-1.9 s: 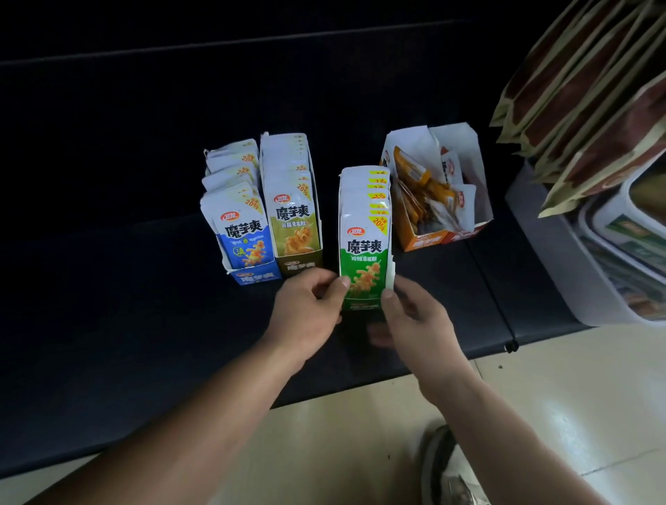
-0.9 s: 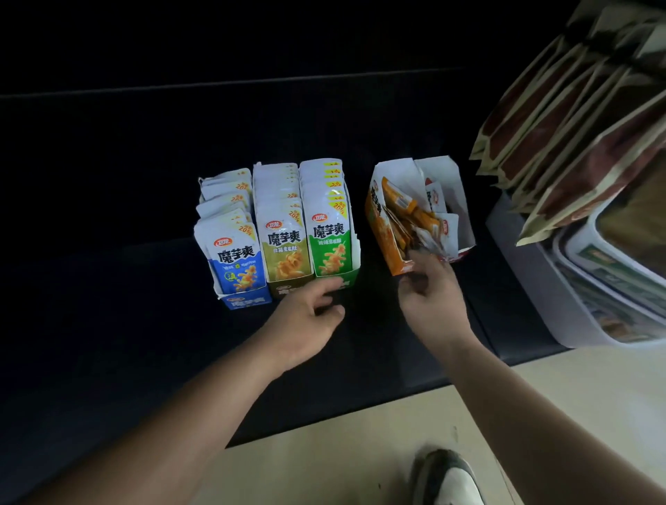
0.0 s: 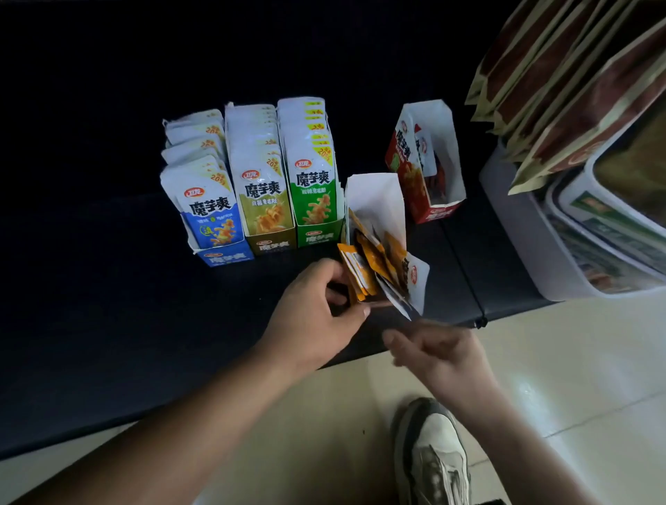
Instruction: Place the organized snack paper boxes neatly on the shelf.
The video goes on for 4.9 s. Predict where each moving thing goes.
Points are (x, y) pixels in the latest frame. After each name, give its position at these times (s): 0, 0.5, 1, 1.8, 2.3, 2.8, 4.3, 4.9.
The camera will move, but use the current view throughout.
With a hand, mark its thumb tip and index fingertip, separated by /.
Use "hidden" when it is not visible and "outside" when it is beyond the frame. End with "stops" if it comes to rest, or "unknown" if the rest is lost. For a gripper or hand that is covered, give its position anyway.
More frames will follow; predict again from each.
orange snack box: (376, 245) (378, 238) (371, 236) (365, 267) (363, 268) (360, 267) (392, 230) (392, 230)
orange snack packet: hidden hidden hidden hidden hidden (342, 239) (313, 230) (336, 288)
orange snack packet: hidden hidden hidden hidden hidden hidden (373, 290) (388, 291)
left hand: (369, 305)/(359, 283) (383, 292)/(360, 259) (393, 280)/(359, 242) (344, 265)/(346, 255) (338, 254)/(347, 263) (341, 252)/(345, 254) (292, 215)/(294, 223) (334, 272)/(322, 280)
right hand: (384, 336)/(396, 359) (398, 259)/(410, 256) (390, 177)/(370, 223) (377, 261)/(397, 254) (365, 272)/(388, 252) (340, 328)/(374, 254) (385, 283)/(399, 307) (396, 274)/(403, 287)

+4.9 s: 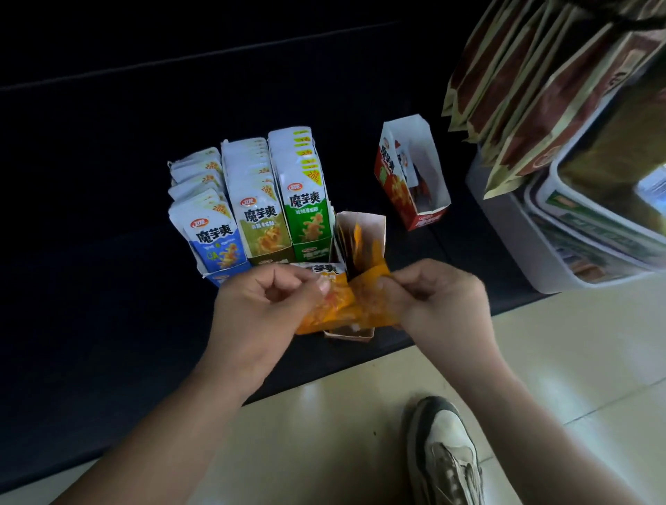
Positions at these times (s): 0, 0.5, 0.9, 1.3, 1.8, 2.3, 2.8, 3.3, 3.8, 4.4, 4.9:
orange snack packet: (325, 298) (335, 303) (341, 287) (339, 284) (301, 297) (320, 286) (312, 286) hidden hidden hidden hidden
orange snack packet: (373, 297) (371, 284) (377, 286) (389, 300) (345, 319) (362, 314) (357, 312) (359, 310) (320, 296) (342, 304) hidden
orange snack packet: hidden hidden (376, 238) (398, 248) (414, 216) (401, 203) (418, 179) (317, 281) (373, 256) (405, 222) (360, 274)
left hand: (323, 283)/(312, 291) (330, 306)/(333, 302) (336, 284)/(340, 285) (340, 285)/(297, 259) (303, 291)/(272, 250) (323, 285)/(288, 239) (316, 283)/(282, 238) (321, 281)/(284, 225) (297, 272)/(298, 256) (345, 324)/(345, 313) (310, 260)/(330, 253)
right hand: (379, 281)/(385, 292) (382, 265)/(386, 273) (391, 264)/(403, 270) (411, 258)/(426, 213) (448, 212)/(449, 183) (393, 206)/(404, 196) (449, 184)/(447, 202) (386, 236)/(384, 233) (378, 262)/(386, 239) (412, 226)/(438, 218) (367, 276)/(380, 265)

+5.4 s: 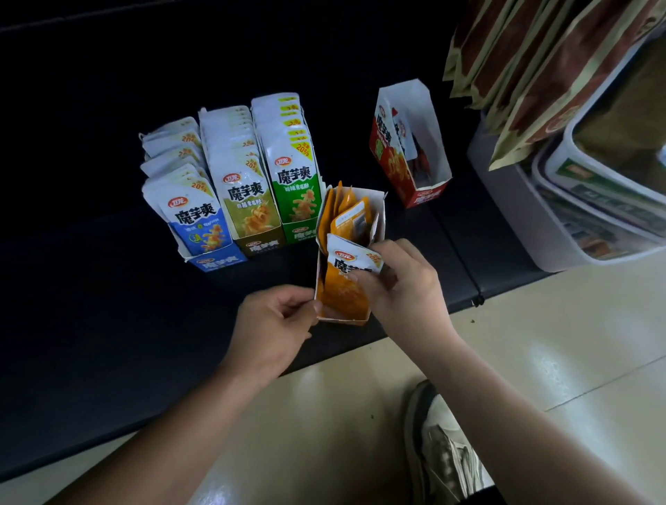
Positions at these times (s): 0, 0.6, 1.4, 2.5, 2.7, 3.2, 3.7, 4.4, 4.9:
orange snack packet: hidden (319, 266) (310, 299) (356, 281) (345, 289) hidden hidden hidden hidden
orange snack packet: (350, 276) (353, 274) (354, 270) (342, 254) (342, 254) hidden hidden hidden hidden
orange snack packet: (352, 221) (352, 221) (352, 221) (352, 221) (352, 221) (341, 240) (332, 251) (333, 276) (345, 280)
left hand: (315, 302)/(325, 298) (311, 280)/(304, 297) (285, 298)/(262, 299) (342, 295)/(348, 279) (338, 299)/(324, 262) (330, 269)/(320, 266) (317, 256)/(321, 256) (295, 293)/(302, 295) (300, 303)/(312, 274)
right hand: (355, 271)/(364, 253) (359, 268)/(370, 250) (359, 266)/(367, 257) (399, 241)/(365, 262) (375, 258)/(359, 265) (377, 272)/(362, 264) (376, 264)/(362, 268) (368, 232)/(375, 251) (374, 273)/(372, 273)

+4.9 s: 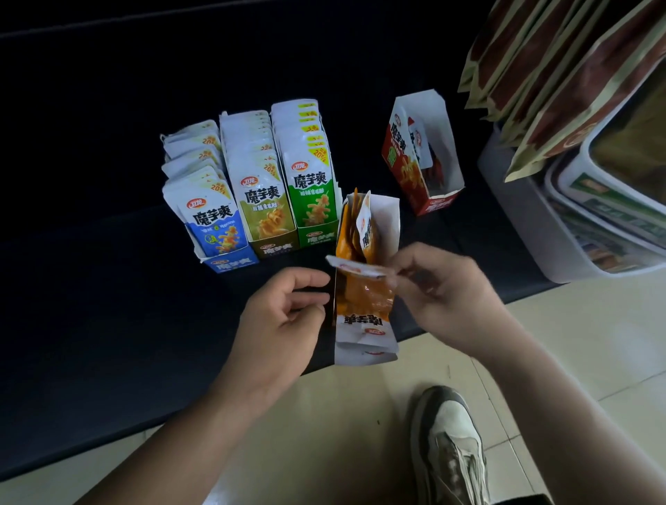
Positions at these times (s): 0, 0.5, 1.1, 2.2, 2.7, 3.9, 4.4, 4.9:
orange snack packet: (364, 227) (364, 227) (366, 226) (367, 271) (366, 300) hidden hidden hidden
orange snack packet: hidden hidden hidden (347, 217) (347, 217) (325, 194) (390, 230) (358, 277)
left hand: (317, 307)/(331, 279) (342, 286)/(353, 267) (370, 234)/(357, 229) (341, 253)/(354, 253) (349, 283)/(353, 293) (253, 189)/(277, 201) (319, 286)/(336, 280) (337, 216)/(338, 227)
right hand: (392, 280)/(390, 280) (403, 273)/(396, 273) (402, 254)/(388, 247) (393, 271)/(395, 274) (388, 289)/(377, 285) (395, 242)/(379, 246) (427, 220)/(428, 217) (377, 268)/(365, 268)

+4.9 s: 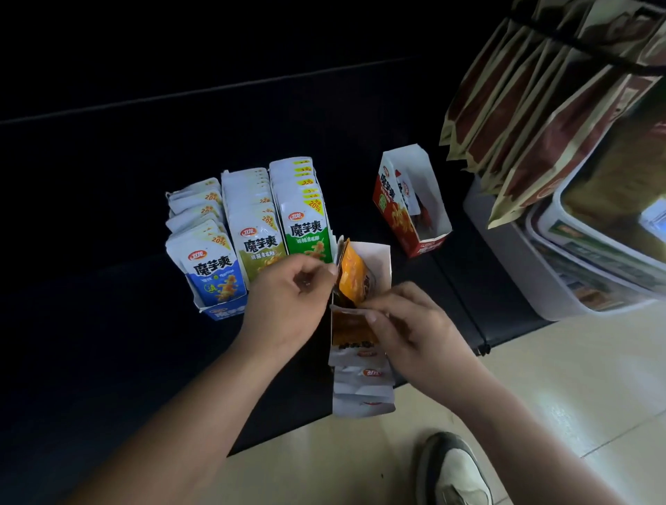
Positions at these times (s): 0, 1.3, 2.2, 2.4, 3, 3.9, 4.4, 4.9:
orange snack packet: (341, 269) (336, 280) (361, 334) (361, 334) (361, 334) hidden hidden hidden
orange snack packet: hidden hidden (354, 274) (355, 274) (386, 268) (364, 325) hidden hidden
orange snack packet: hidden hidden hidden hidden hidden (352, 271) (392, 254) (387, 280)
orange snack packet: hidden hidden hidden hidden hidden hidden (349, 289) (344, 264)
left hand: (332, 265)/(333, 276) (291, 267)/(297, 269) (341, 269)/(335, 282) (329, 268)/(326, 288) (321, 282)/(331, 282) (326, 253)/(333, 262) (310, 257)/(325, 258) (322, 260)/(328, 268)
right hand: (371, 316)/(360, 316) (406, 293)/(397, 271) (406, 302)/(388, 294) (407, 305)/(390, 297) (424, 262)/(411, 269) (390, 302)/(378, 312) (433, 257)/(428, 258) (422, 266)/(416, 256)

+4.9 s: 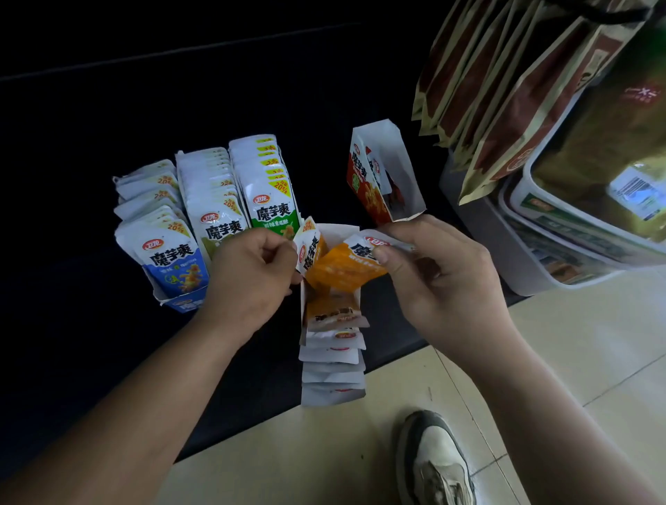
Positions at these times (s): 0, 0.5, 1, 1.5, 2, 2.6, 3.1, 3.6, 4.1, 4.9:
orange snack box: (331, 294) (331, 294) (331, 294) (331, 294) (331, 294) (326, 297) (331, 295) (342, 286) (337, 215) (319, 195)
orange snack packet: (352, 262) (322, 297) hidden hidden hidden hidden hidden hidden hidden hidden
orange snack packet: (309, 248) (314, 233) (345, 250) (323, 255) (324, 276) (327, 286) hidden hidden hidden hidden
left hand: (287, 244)/(294, 252) (287, 218)/(288, 230) (286, 240)/(300, 244) (328, 297)/(323, 246) (298, 282)/(310, 243) (326, 348)/(306, 268) (327, 303)/(309, 253) (335, 315)/(311, 254) (330, 256)/(314, 226) (336, 259)/(328, 238)
right hand: (387, 245)/(381, 235) (319, 304)/(316, 295) (368, 248)/(356, 246) (346, 269)/(333, 265) (357, 262)/(350, 256) (380, 302)/(353, 271) (354, 287)/(363, 274) (367, 282)/(377, 286) (353, 246)/(348, 237) (331, 184)/(325, 192)

